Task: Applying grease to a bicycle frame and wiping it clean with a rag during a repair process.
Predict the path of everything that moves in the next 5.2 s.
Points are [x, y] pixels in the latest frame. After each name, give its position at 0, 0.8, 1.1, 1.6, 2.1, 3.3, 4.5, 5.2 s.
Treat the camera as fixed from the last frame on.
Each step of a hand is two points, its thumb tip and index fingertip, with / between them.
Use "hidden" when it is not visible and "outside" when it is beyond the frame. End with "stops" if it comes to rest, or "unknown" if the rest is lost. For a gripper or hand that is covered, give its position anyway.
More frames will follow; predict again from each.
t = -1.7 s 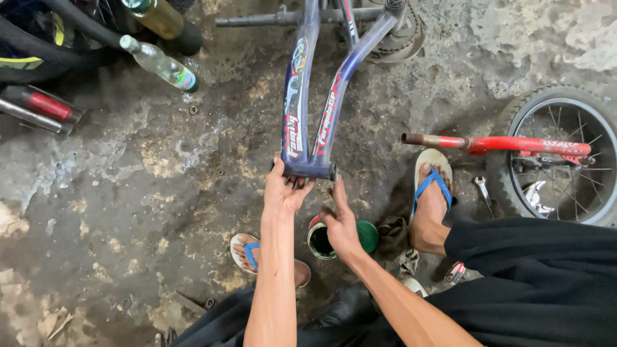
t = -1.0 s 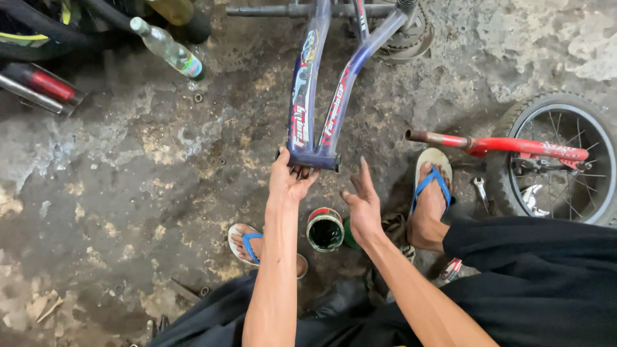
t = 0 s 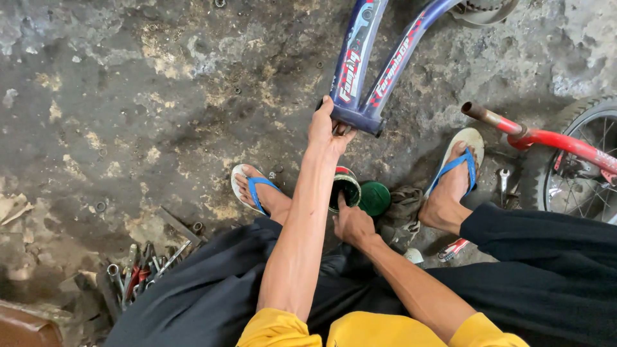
blue child's bicycle frame with rear wheel: [366, 17] [366, 18] outside outside outside outside outside outside
left hand: [329, 94]/[333, 109] [328, 96]/[333, 110] [338, 96]/[337, 112] [359, 106]/[349, 125] [310, 96]/[323, 103] [312, 111]/[318, 132] [316, 121]/[322, 124] outside/[299, 13]
right hand: [334, 219]/[340, 196] [334, 214]/[337, 196] [337, 210]/[336, 198] [341, 217]/[335, 204] [402, 199]/[395, 184] [422, 185]/[411, 175] [405, 207]/[383, 172] [457, 129]/[485, 86]

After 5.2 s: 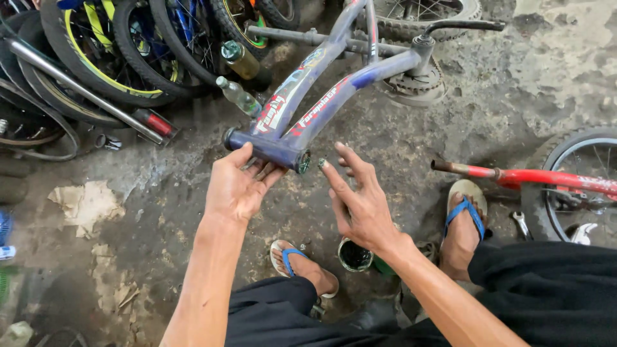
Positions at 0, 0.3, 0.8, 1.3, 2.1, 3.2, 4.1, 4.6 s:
blue child's bicycle frame with rear wheel: [321, 58] [309, 59] [302, 62] [298, 65] [291, 74] [279, 84] stops
left hand: [251, 142]/[260, 147] [245, 140]/[253, 142] [246, 143]/[255, 144] [246, 140]/[255, 141] [251, 144]/[259, 147] [254, 151]/[259, 153] [262, 153]/[267, 156] [264, 154]/[269, 158]
right hand: [338, 187]/[323, 165] [329, 159]/[303, 152] [329, 142]/[293, 154] [345, 155]/[304, 158] [302, 217]/[310, 176] [320, 207]/[312, 174] [329, 203]/[321, 180] [327, 215]/[315, 185]

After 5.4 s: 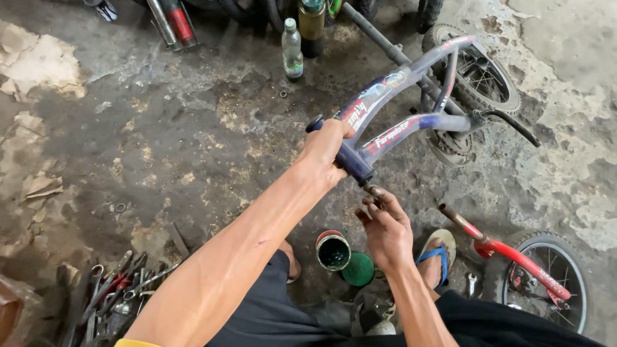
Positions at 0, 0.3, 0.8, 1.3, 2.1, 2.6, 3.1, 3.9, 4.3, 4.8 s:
blue child's bicycle frame with rear wheel: [400, 78] [400, 79] [404, 78] [391, 97] [369, 135] [357, 135] stops
left hand: [354, 131]/[339, 136] [356, 134]/[339, 138] [358, 132]/[338, 136] [338, 159]/[324, 162] [319, 207]/[311, 210] [314, 202]/[306, 207] stops
right hand: [372, 209]/[374, 192] [381, 191]/[378, 180] [373, 205]/[375, 181] [363, 253]/[367, 240] [344, 273]/[352, 250] [333, 279]/[337, 257] [330, 275]/[335, 262] [325, 275]/[331, 261] [325, 273]/[331, 265] [327, 272]/[330, 266]

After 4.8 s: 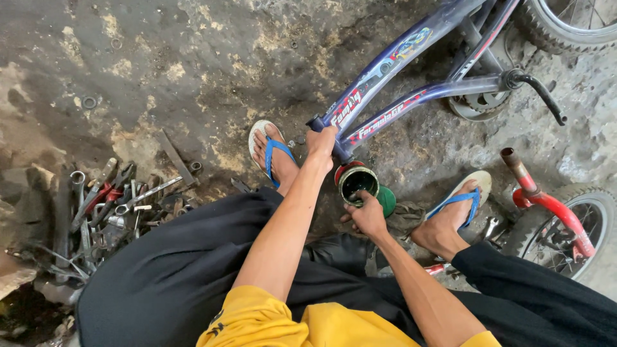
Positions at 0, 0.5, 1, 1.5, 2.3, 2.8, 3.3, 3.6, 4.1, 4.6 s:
blue child's bicycle frame with rear wheel: [422, 37] [424, 36] [426, 36] [425, 36] [435, 37] outside [489, 18] [474, 23] [482, 20] outside
left hand: [341, 127]/[328, 130] [342, 126]/[328, 128] [343, 126]/[330, 127] [341, 126]/[328, 128] [350, 121]/[343, 124] [399, 105]/[387, 110] [393, 139]/[382, 137] [388, 143]/[379, 135] [407, 141]/[392, 132] [426, 140]/[415, 130]
right hand: [344, 206]/[347, 198] [347, 210]/[356, 191] [341, 204]/[347, 193] [345, 208]/[354, 195] [349, 206]/[361, 174] [380, 209]/[387, 190] [449, 215]/[440, 199] [505, 195]/[508, 175] [524, 84]/[537, 57] [420, 24]/[410, 11]

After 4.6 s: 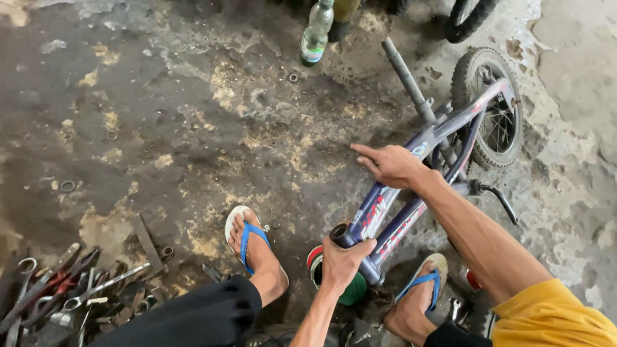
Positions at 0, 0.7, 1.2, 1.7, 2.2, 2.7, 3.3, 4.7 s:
blue child's bicycle frame with rear wheel: [426, 141] [581, 211] [596, 207] [568, 199] [553, 201] [533, 203] [531, 203] [528, 204]
left hand: [376, 243]/[367, 234] [449, 261]/[451, 230] [456, 245]/[450, 217] [429, 246]/[429, 221] [414, 252]/[420, 231] [409, 248]/[415, 230] [401, 251]/[413, 229] [401, 250]/[414, 230]
right hand: [363, 156]/[356, 145] [579, 203]/[566, 165] [579, 187]/[566, 162] [512, 184]/[515, 167] [507, 202]/[518, 184] [436, 285]/[436, 266] [422, 287]/[408, 259] [439, 261]/[423, 249]

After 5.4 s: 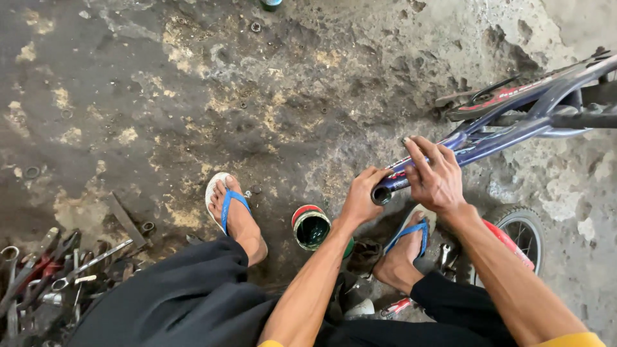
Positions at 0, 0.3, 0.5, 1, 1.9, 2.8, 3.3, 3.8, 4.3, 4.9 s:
blue child's bicycle frame with rear wheel: [506, 133] [506, 135] [509, 133] [511, 147] [517, 113] [520, 105] [519, 110] [520, 104] [529, 102] [518, 105]
left hand: [380, 200]/[394, 174] [388, 197]/[392, 176] [392, 198]/[393, 176] [385, 195]/[386, 172] [395, 195]/[396, 186] [395, 197]/[399, 187] [391, 194]/[394, 186] [395, 192]/[398, 183] stops
right hand: [401, 168]/[402, 143] [413, 187]/[392, 158] [423, 183]/[394, 156] [423, 184]/[395, 152] [427, 210]/[406, 191] [384, 234]/[392, 199] [399, 169]/[393, 168] [436, 208]/[400, 197] [440, 160]/[399, 181] [433, 187]/[393, 192]

